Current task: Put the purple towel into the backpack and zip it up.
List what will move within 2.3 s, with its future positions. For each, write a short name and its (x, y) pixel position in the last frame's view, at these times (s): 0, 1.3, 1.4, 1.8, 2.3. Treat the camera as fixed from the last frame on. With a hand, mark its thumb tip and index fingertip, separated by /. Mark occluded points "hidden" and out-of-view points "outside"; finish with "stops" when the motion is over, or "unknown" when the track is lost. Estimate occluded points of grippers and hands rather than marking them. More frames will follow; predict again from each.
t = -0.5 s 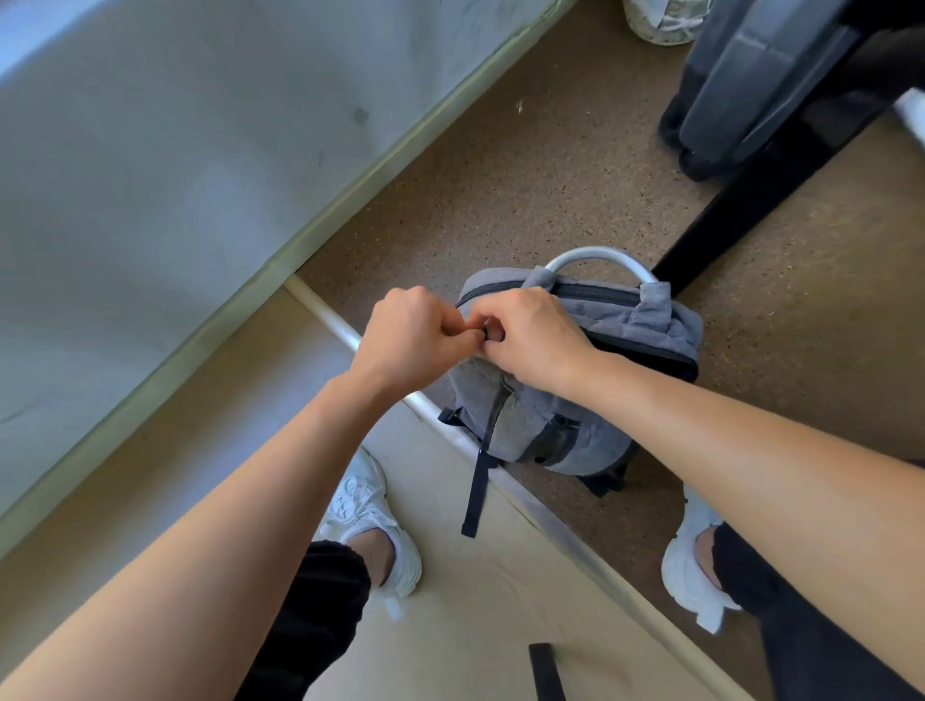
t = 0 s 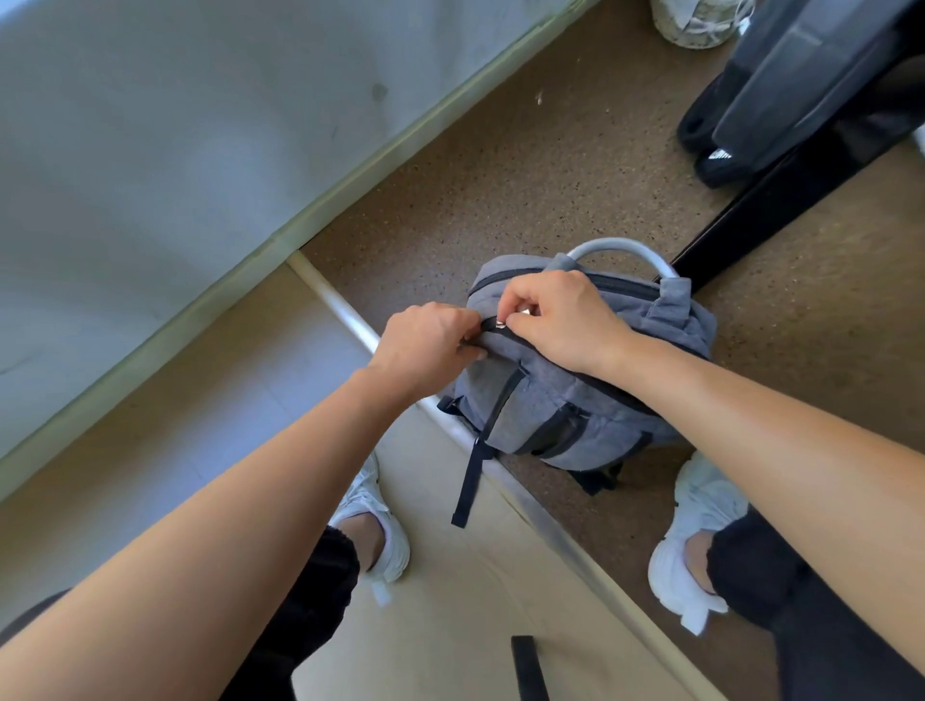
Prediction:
gray backpack with silver handle: (578, 370) (592, 370) (587, 367) (571, 358) (560, 358)
left hand: (478, 348)/(463, 339) (590, 360)/(589, 346) (587, 350)/(585, 339) (586, 340)/(583, 334) (587, 340)/(586, 331)
right hand: (512, 315)/(500, 322) (666, 355)/(675, 375) (692, 355)/(701, 376) (706, 402)/(702, 417) (674, 422)/(676, 418)

